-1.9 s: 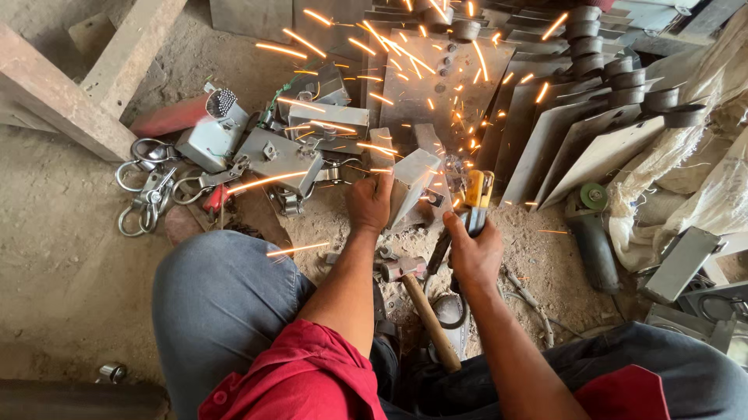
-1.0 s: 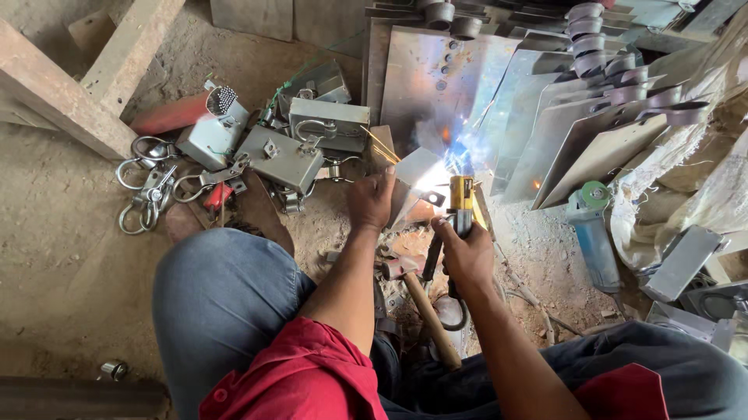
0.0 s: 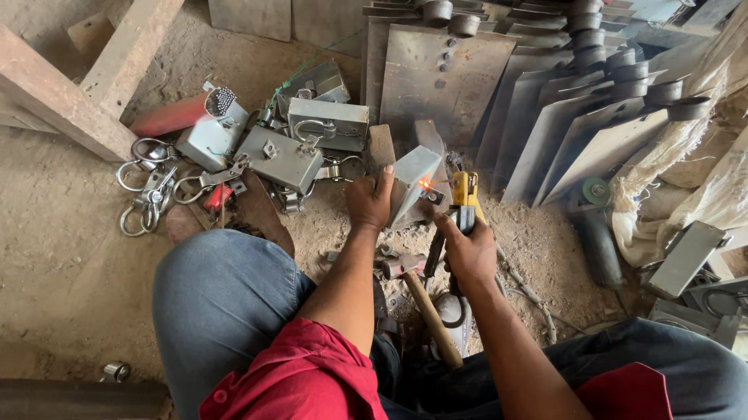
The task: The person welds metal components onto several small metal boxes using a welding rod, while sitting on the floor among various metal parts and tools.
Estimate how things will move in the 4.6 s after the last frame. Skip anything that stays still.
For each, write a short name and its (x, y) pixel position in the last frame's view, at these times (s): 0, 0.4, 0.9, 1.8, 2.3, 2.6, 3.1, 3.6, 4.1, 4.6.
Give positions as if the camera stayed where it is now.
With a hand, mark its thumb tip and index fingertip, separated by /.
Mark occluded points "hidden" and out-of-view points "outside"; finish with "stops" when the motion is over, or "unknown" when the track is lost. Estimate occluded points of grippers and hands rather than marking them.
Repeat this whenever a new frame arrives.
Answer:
yellow and black electrode holder with welding rod: (465, 207) (462, 208) (464, 213) (499, 199) (507, 185) (497, 182) (469, 185) (463, 184) stops
small grey metal box with a lug: (414, 182) (411, 178) (410, 180) (408, 184) (402, 169) (413, 170) (421, 170) stops
left hand: (391, 167)/(388, 184) (392, 166)/(390, 183) (391, 167)/(388, 189) (378, 161)/(383, 183) (349, 146)/(372, 157) (358, 143)/(362, 174) (451, 223)/(430, 223) (467, 241)/(430, 226) (469, 236)/(434, 218) (468, 235)/(428, 219)
right hand: (440, 218)/(446, 234) (437, 219)/(443, 236) (442, 221)/(445, 232) (466, 197)/(472, 210) (473, 188)/(481, 202) (465, 187)/(478, 197) (442, 195)/(451, 201) (436, 193)/(450, 201) (438, 191)/(453, 201) (437, 189)/(449, 184)

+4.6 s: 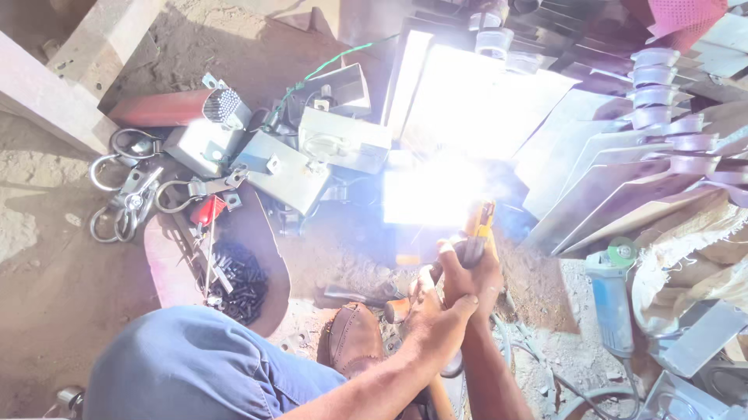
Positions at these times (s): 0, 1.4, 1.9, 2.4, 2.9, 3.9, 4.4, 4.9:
yellow and black electrode holder with welding rod: (477, 237) (475, 234) (474, 232) (477, 231) (490, 235) (521, 276) (511, 268) (516, 268)
left hand: (472, 299)/(428, 269) (474, 297)/(424, 264) (472, 296)/(428, 266) (473, 294)/(428, 261) (439, 232)/(383, 184) (208, 307)/(205, 299) (225, 331)/(223, 325) (275, 356)/(279, 331)
right hand: (445, 244)/(457, 237) (443, 239)/(457, 245) (441, 238)/(454, 248) (443, 236)/(461, 242) (454, 240)/(473, 245) (486, 293)/(503, 294) (482, 289)/(503, 287) (478, 282)/(504, 284)

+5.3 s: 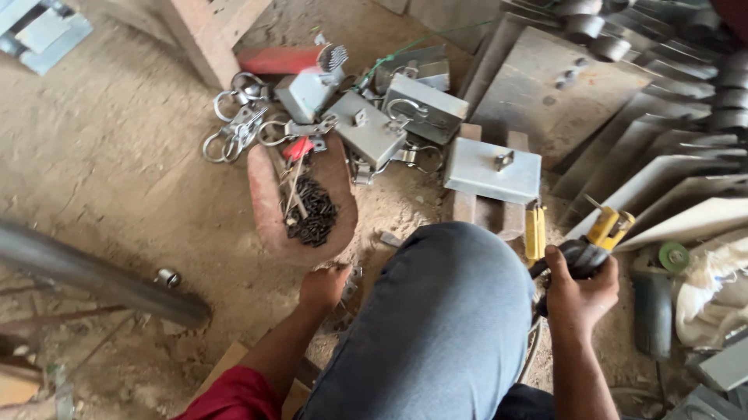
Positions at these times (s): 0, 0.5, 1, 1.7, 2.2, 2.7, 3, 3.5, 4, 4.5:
yellow and black electrode holder with welding rod: (594, 247) (592, 247) (598, 250) (597, 247) (598, 247) (597, 245) (697, 207) (598, 197) (579, 197) (568, 196)
small metal tab with a hole: hidden hidden hidden hidden hidden hidden (396, 63) (482, 180) (468, 184) (468, 187)
left hand: (341, 276)/(347, 267) (341, 278)/(342, 271) (349, 286)/(343, 266) (350, 291)/(355, 289) (351, 295)/(353, 292) (330, 226)/(330, 215) (402, 82)/(400, 74) (479, 184)/(474, 184) (465, 188)/(461, 186) (460, 190)/(460, 190)
right hand: (552, 253)/(579, 259) (549, 252)/(575, 260) (553, 254)/(577, 262) (554, 250)/(579, 257) (553, 251)/(579, 258) (551, 248)/(578, 252) (677, 208)/(668, 209) (569, 210)/(572, 210) (551, 209)/(555, 212) (541, 208)/(547, 210)

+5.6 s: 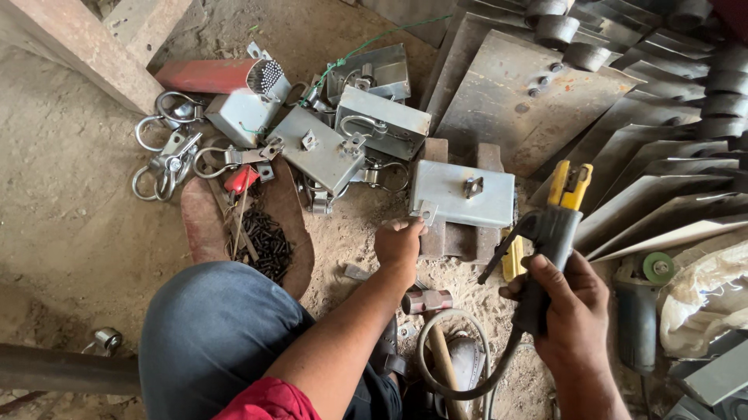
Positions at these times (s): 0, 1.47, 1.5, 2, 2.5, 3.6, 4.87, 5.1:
yellow and black electrode holder with welding rod: (560, 215) (458, 167) (462, 168) (496, 209) (532, 227) (468, 234) stops
left hand: (421, 220)/(422, 224) (439, 200)/(457, 200) (442, 200)/(461, 200) (450, 224)/(440, 222) (423, 222)/(421, 227) stops
right hand: (539, 259)/(535, 249) (556, 244)/(518, 245) (564, 238)/(515, 245) (547, 256)/(501, 235) (512, 265)/(523, 236) (441, 257)/(469, 260) (445, 260)/(470, 266) (442, 264)/(467, 261)

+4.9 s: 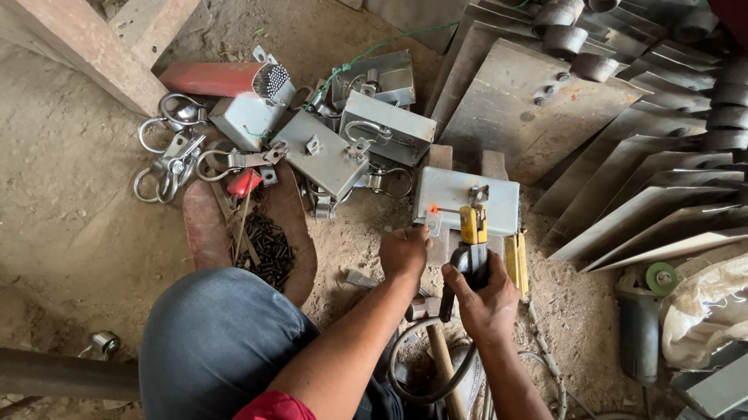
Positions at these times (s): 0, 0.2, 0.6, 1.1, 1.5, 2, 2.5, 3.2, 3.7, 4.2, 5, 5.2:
yellow and black electrode holder with welding rod: (473, 245) (470, 244) (473, 245) (468, 244) (468, 245) (469, 245) (474, 246) (472, 247) (475, 249) (488, 250) (493, 253) (496, 257)
left hand: (424, 227)/(428, 239) (424, 228)/(426, 238) (425, 226)/(428, 238) (424, 229)/(429, 239) (424, 229)/(428, 239) (424, 230)/(429, 242) (425, 231)/(428, 241) (427, 231)/(428, 242) (420, 243)/(403, 241) (427, 229)/(426, 241) (450, 243)/(442, 243) (464, 274)/(448, 289)
right hand: (445, 268)/(470, 275) (442, 272)/(467, 269) (445, 268)/(469, 263) (442, 267)/(464, 267) (441, 267)/(465, 266) (442, 269)/(463, 270) (447, 268)/(469, 268) (443, 269)/(465, 267) (449, 274)/(467, 259) (455, 269)/(475, 265) (463, 269)/(478, 273) (473, 267)/(476, 272)

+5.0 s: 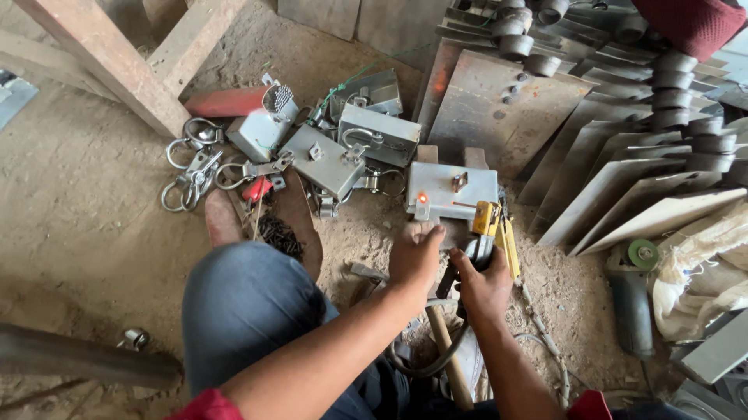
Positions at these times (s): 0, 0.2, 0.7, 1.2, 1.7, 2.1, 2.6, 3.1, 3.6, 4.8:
yellow and black electrode holder with welding rod: (482, 237) (484, 240) (469, 238) (474, 237) (467, 240) (465, 241) (465, 242) (485, 231) (462, 234) (432, 253)
left hand: (439, 228)/(433, 230) (454, 255)/(443, 274) (476, 275)/(443, 275) (477, 274)/(442, 265) (476, 275)/(430, 271) (478, 279)/(439, 277) (476, 281)/(430, 273) (492, 280)/(444, 258) (482, 277)/(435, 267) (450, 278)/(436, 287)
right hand: (455, 253)/(469, 257) (463, 251)/(468, 257) (444, 255)/(470, 260) (446, 252)/(473, 251) (439, 257)/(468, 264) (440, 260)/(462, 261) (441, 260)/(464, 261) (457, 245)/(480, 250) (439, 255)/(460, 253) (436, 276)/(451, 251)

